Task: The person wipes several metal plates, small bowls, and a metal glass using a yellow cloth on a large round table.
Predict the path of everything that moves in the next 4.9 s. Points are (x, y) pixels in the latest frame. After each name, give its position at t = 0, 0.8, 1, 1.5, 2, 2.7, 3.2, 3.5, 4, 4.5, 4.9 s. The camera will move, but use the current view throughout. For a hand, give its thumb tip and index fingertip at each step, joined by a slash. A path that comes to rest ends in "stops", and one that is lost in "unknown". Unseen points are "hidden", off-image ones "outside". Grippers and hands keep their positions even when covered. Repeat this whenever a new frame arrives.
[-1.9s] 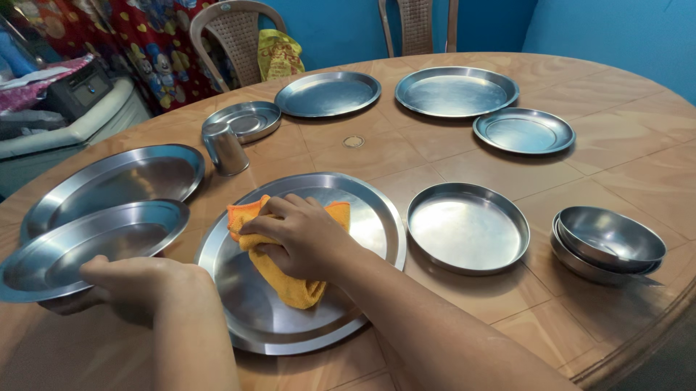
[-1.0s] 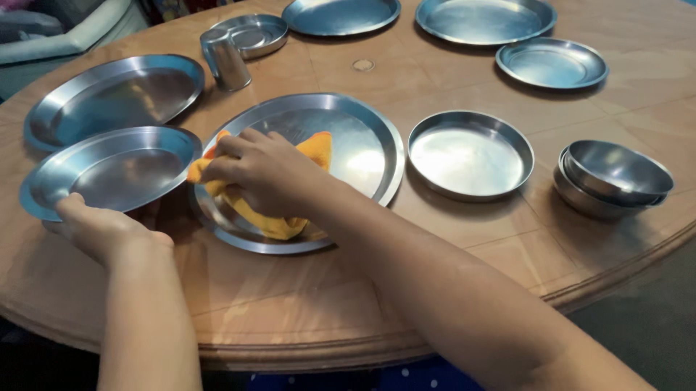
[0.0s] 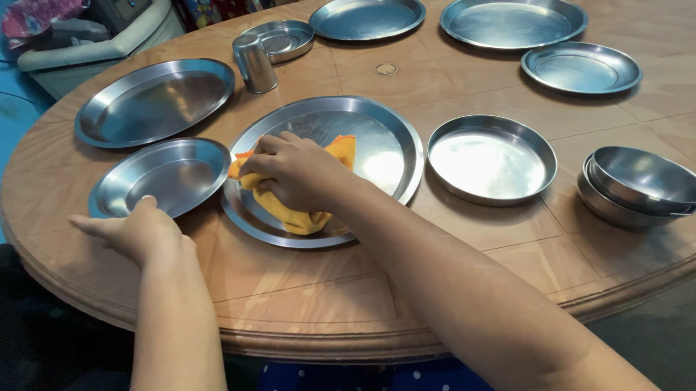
small steel plate with sloped rim: (160, 180) (145, 179) (145, 179) (152, 171) (158, 161) (163, 159) (155, 156) (170, 148) (181, 152) stops
large steel platter: (154, 103) (154, 103) (154, 103) (154, 103) (154, 103) (178, 88) (178, 83) (186, 81) (197, 75) stops
left hand: (149, 203)/(66, 221) (202, 132)/(162, 102) (199, 132)/(168, 124) (205, 129)/(173, 117) (216, 126)/(182, 115) (224, 130)/(200, 113) (214, 124)/(189, 110) (204, 121)/(180, 116) (200, 119)/(177, 130) (201, 119)/(181, 134) (195, 115)/(173, 131)

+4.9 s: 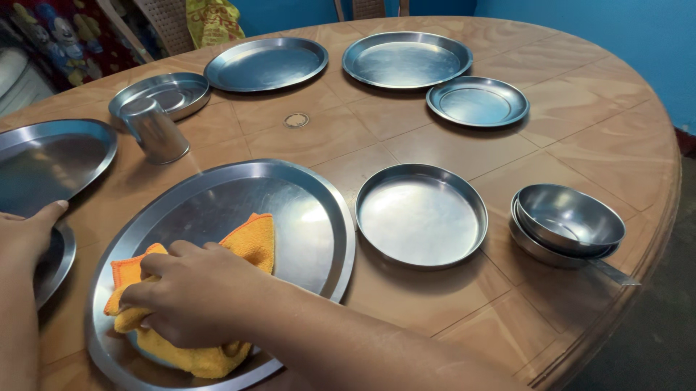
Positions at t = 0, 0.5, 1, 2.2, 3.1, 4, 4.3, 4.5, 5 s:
small steel plate with sloped rim: (46, 266) (29, 279) hidden hidden hidden hidden outside stops
yellow cloth: (196, 302) (196, 298) (207, 297) (270, 288) (381, 156) (426, 116) (377, 123) (332, 157) (252, 204)
straight-walled steel dish: (421, 215) (421, 215) (421, 215) (421, 215) (452, 225) (440, 160) (270, 132) (230, 145) (202, 185)
large steel platter: (46, 169) outside stops
left hand: (66, 204)/(35, 230) (77, 210)/(28, 218) (116, 214)/(93, 191) (188, 241)/(196, 211) (346, 263)/(347, 233) (351, 231)/(350, 210) (240, 166)/(239, 164) (153, 164)/(187, 193) (109, 205)/(168, 176)
right hand: (146, 333)/(129, 309) (146, 333)/(126, 308) (162, 304)/(125, 291) (229, 270)/(198, 218) (373, 131)/(362, 96) (455, 86)/(477, 29) (437, 97)/(448, 36) (353, 136)/(363, 80) (209, 192)/(213, 114)

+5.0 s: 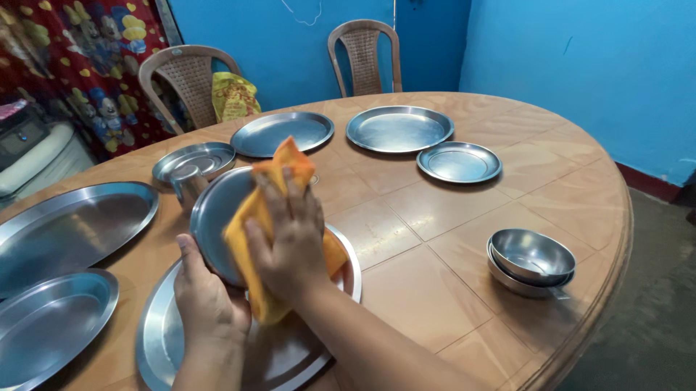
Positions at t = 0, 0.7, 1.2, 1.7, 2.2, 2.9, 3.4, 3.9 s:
yellow cloth: (272, 234) (250, 243) (266, 270) (255, 274) (252, 279) (258, 272) (248, 278) (251, 284)
straight-walled steel dish: (234, 224) (236, 243) (215, 253) (212, 254) (209, 257) stops
left hand: (175, 238)/(210, 218) (212, 238)/(227, 248) (94, 253)/(142, 279) (138, 226)/(163, 254) (144, 224)/(171, 258) (119, 232)/(145, 263) (142, 231)/(166, 259) (182, 232)/(201, 264)
right hand: (244, 226)/(249, 176) (230, 238)/(219, 203) (246, 214)/(252, 215) (229, 226)/(243, 218) (227, 226)/(239, 221) (237, 214)/(246, 213) (226, 221)/(236, 216) (220, 232)/(234, 222)

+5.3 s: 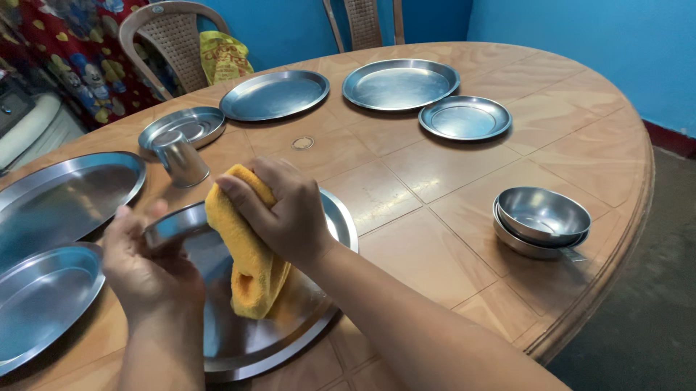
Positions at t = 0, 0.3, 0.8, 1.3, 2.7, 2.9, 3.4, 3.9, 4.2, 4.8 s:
yellow cloth: (248, 244) (245, 252) (244, 234) (244, 244) (247, 263) (243, 291) (240, 288) (233, 284) (247, 263) (261, 242)
straight-walled steel dish: (200, 226) (202, 223) (207, 220) (227, 206) (186, 206) (160, 211) (168, 208) (190, 205) (203, 227) (206, 227)
left hand: (125, 222)/(133, 215) (181, 218)/(187, 206) (170, 208)/(178, 184) (165, 193)/(182, 172) (120, 204)/(117, 185) (87, 219)/(82, 202) (84, 229)/(96, 216) (114, 214)/(117, 189) (168, 202)/(184, 242) (111, 207)/(124, 243)
right hand: (223, 181)/(237, 180) (204, 226)/(224, 206) (223, 184)/(239, 155) (217, 229)/(197, 183) (216, 240)/(233, 182) (207, 266)/(195, 221) (210, 286)/(175, 264) (200, 251)/(200, 231) (216, 210)/(245, 213) (244, 162)/(255, 193)

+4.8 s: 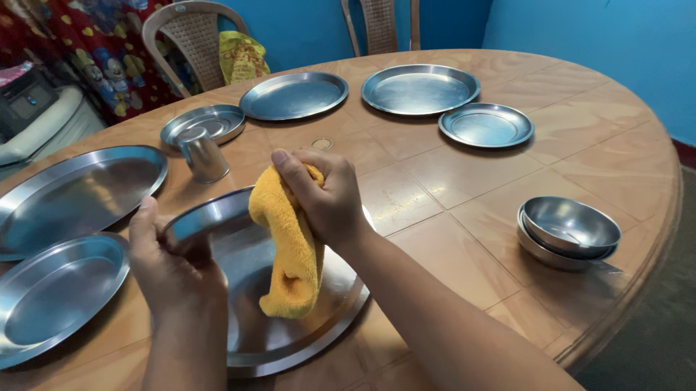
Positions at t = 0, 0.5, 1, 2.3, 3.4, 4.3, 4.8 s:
yellow cloth: (287, 239) (281, 244) (277, 249) (289, 241) (283, 246) (294, 238) (290, 241)
left hand: (141, 200)/(152, 235) (178, 193)/(197, 213) (215, 189)/(217, 236) (166, 195)/(180, 226) (206, 192)/(217, 232) (159, 201)/(173, 216) (160, 184)/(171, 218)
right hand: (275, 160)/(282, 191) (269, 171)/(280, 192) (266, 172)/(278, 195) (279, 162)/(283, 187) (273, 169)/(277, 192) (293, 148)/(291, 182) (284, 156)/(281, 183)

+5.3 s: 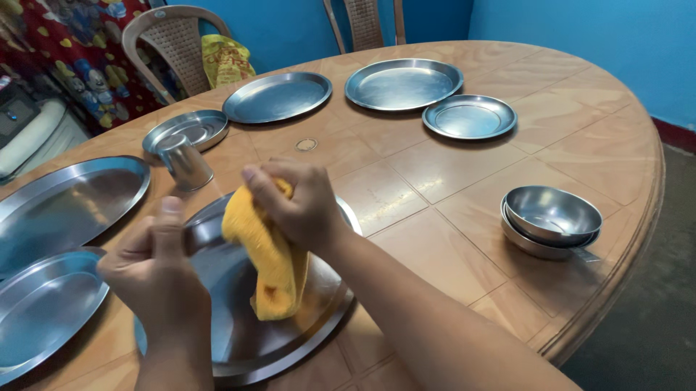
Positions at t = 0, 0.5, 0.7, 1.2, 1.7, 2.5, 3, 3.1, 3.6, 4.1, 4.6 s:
yellow cloth: (268, 248) (274, 252) (268, 248) (269, 249) (262, 227) (233, 221) (218, 239) (221, 229) (258, 210) (256, 250) (261, 253)
straight-walled steel dish: (215, 224) (223, 230) (216, 231) (218, 225) (213, 219) (233, 189) (220, 186) (227, 187) (215, 215) (194, 214) (196, 217)
left hand: (171, 197)/(189, 245) (181, 204)/(199, 246) (167, 206)/(195, 240) (173, 204)/(195, 241) (120, 208)/(178, 196) (144, 202)/(203, 173) (114, 209)/(177, 172) (125, 208)/(184, 175) (145, 209)/(190, 190) (109, 229)/(140, 208) (138, 232)/(165, 206)
right hand: (251, 173)/(258, 191) (254, 169)/(258, 187) (253, 169)/(255, 190) (245, 170)/(253, 188) (256, 161)/(261, 148) (212, 232)/(199, 177) (189, 263)/(166, 210) (198, 250)/(172, 196) (257, 161)/(264, 116) (230, 188)/(243, 177) (227, 257)/(212, 227)

